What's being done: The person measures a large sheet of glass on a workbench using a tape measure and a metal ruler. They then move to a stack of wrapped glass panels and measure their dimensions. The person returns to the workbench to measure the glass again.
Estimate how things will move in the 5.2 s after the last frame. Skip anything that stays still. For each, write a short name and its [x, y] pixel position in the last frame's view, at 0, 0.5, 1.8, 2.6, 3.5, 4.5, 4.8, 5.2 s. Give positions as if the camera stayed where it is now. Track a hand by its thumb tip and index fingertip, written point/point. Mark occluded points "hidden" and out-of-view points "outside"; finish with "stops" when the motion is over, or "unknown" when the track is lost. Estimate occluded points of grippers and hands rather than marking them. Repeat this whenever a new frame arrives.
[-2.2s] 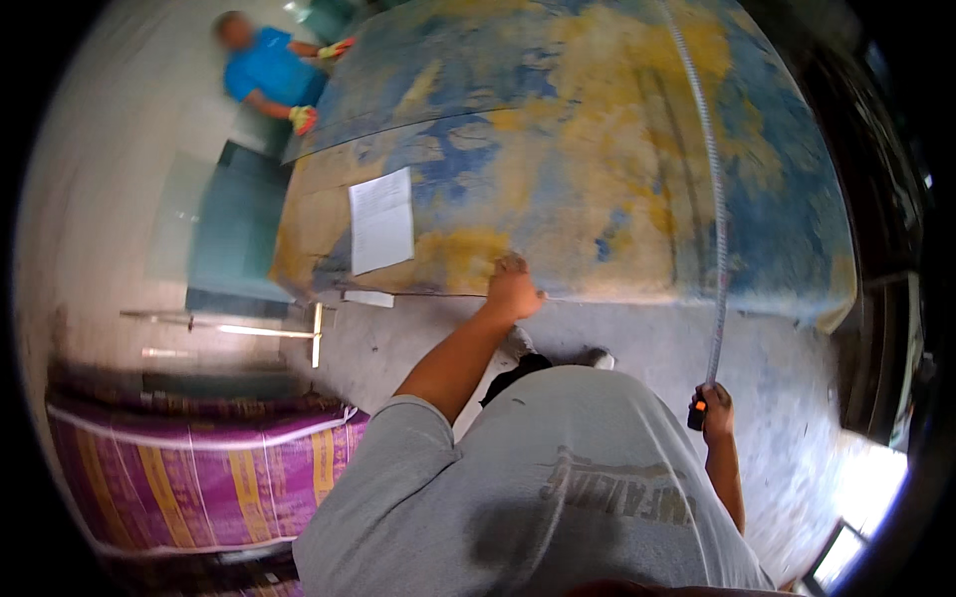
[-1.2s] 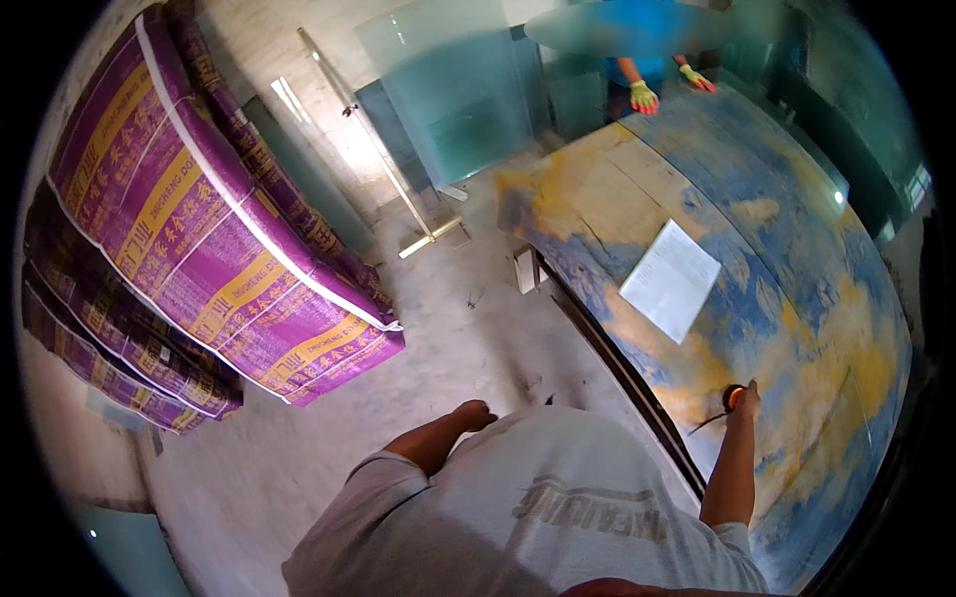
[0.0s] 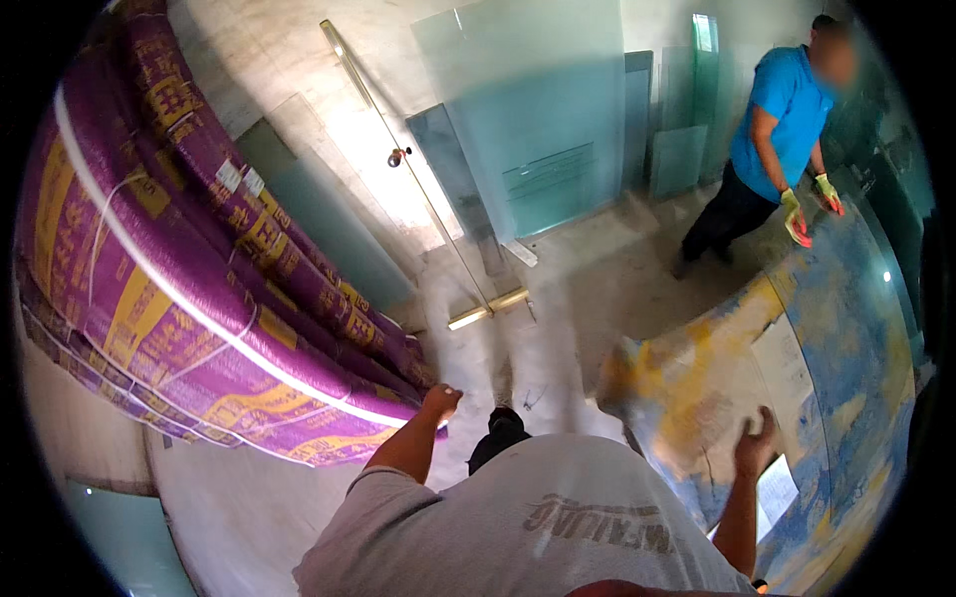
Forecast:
gold T-shaped glass cutter ruler: [420, 191] [420, 191] [697, 407] hidden hidden hidden hidden hidden
left hand: [462, 396]/[451, 394] [434, 235]/[420, 234] [578, 572]/[584, 560] outside unknown
right hand: [750, 429]/[766, 415] [675, 423]/[706, 405] outside unknown

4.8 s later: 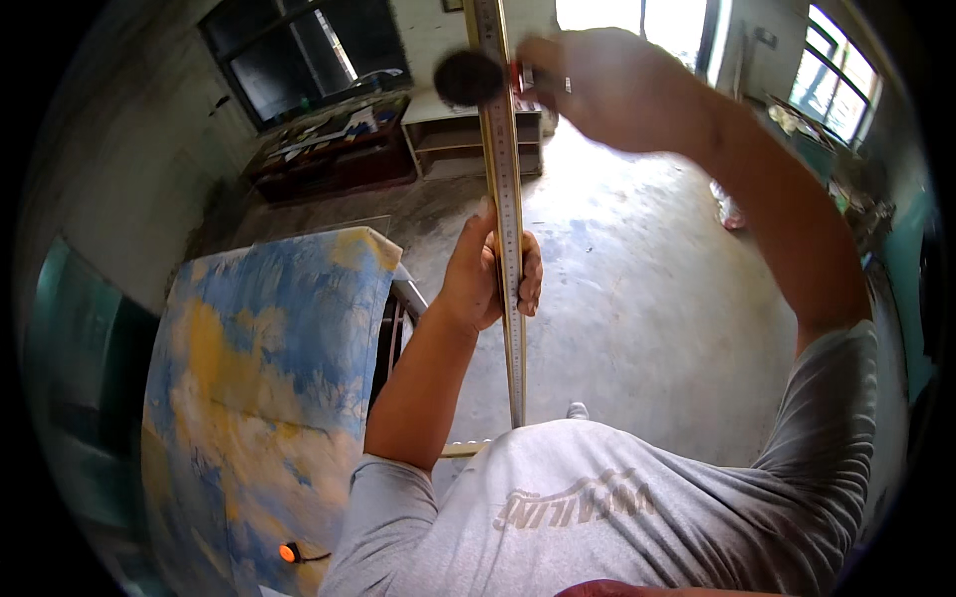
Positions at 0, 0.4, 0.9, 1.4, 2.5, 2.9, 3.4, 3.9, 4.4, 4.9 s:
gold T-shaped glass cutter ruler: [503, 172] [496, 150] [444, 128] [416, 138] [421, 150] [426, 160] [439, 219] [483, 239] [403, 207] [325, 250]
left hand: [482, 203]/[533, 263] [461, 127]/[515, 168] [393, 93]/[469, 130] [360, 105]/[442, 148] [366, 118]/[454, 157] [380, 128]/[459, 158] [412, 173]/[449, 189] [455, 214]/[477, 226] [325, 119]/[380, 147] [422, 409]/[424, 415]
right hand: [544, 83]/[555, 74] [523, 115]/[517, 92] [454, 66]/[433, 43] [425, 74]/[402, 51] [436, 69]/[435, 70] [430, 76]/[416, 89] [424, 123]/[411, 152] [476, 165]/[460, 184] [451, 348]/[453, 346] [314, 279]/[326, 279]

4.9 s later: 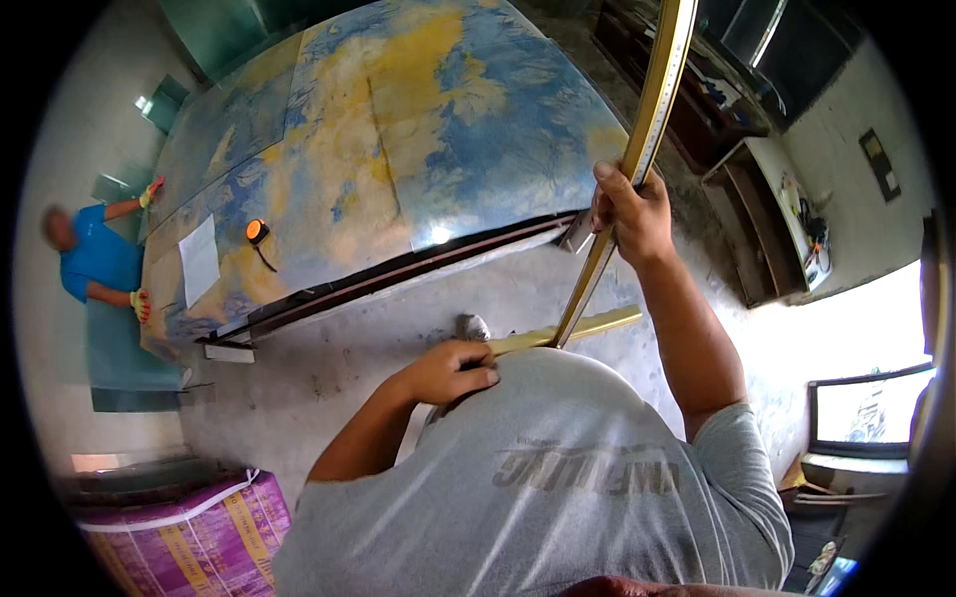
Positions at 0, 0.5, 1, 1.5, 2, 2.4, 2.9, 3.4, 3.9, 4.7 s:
gold T-shaped glass cutter ruler: [633, 172] [479, 113] [471, 132] [472, 131] [465, 133] [455, 133] [463, 129] [469, 129] [437, 133] [388, 156]
left hand: [494, 386]/[487, 385] [468, 306]/[469, 310] [492, 254]/[494, 254] [516, 248]/[515, 250] [512, 242]/[519, 248] [502, 242]/[507, 246] [513, 246]/[518, 249] [517, 243]/[520, 245] [486, 248]/[489, 250] [429, 269]/[434, 273]
right hand: [589, 174]/[595, 187] [457, 68]/[468, 82] [425, 61]/[438, 71] [426, 65]/[435, 71] [423, 79]/[434, 86] [415, 81]/[425, 90] [422, 82]/[436, 92] [429, 81]/[441, 89] [412, 102]/[421, 108] [377, 137]/[393, 143]

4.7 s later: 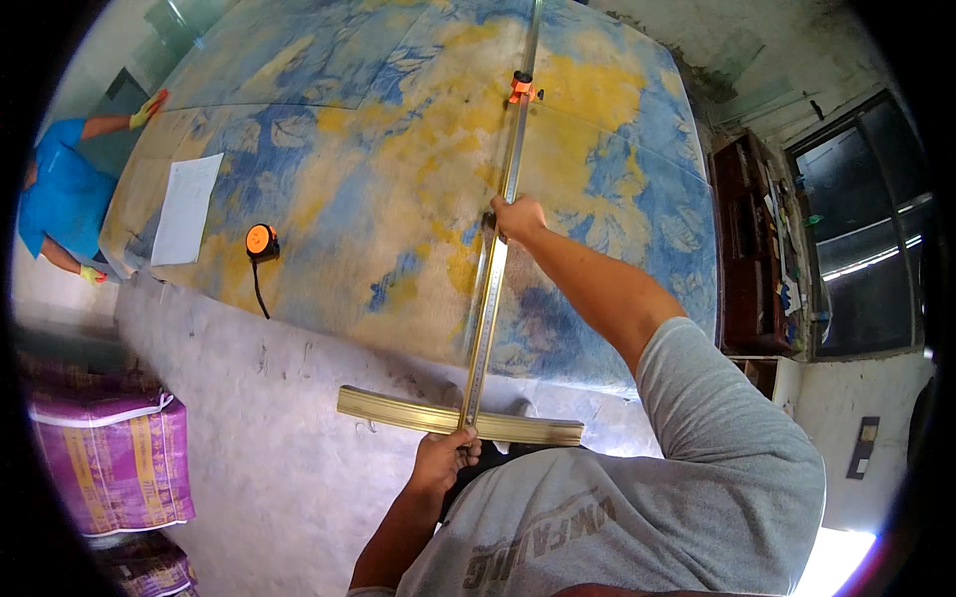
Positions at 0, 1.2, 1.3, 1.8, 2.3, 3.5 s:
gold T-shaped glass cutter ruler: [499, 246] [596, 274] [622, 284] [712, 312] [769, 336] [805, 456]
left hand: [470, 430]/[472, 432] [574, 437]/[572, 443] [605, 436]/[602, 441] [703, 432]/[701, 435] [679, 481]/[668, 479] [612, 455]/[610, 453]
right hand: [497, 200]/[508, 213] [577, 231]/[584, 249] [601, 244]/[609, 255] [695, 284]/[692, 273] [774, 307]/[770, 312] [837, 442]/[834, 440]

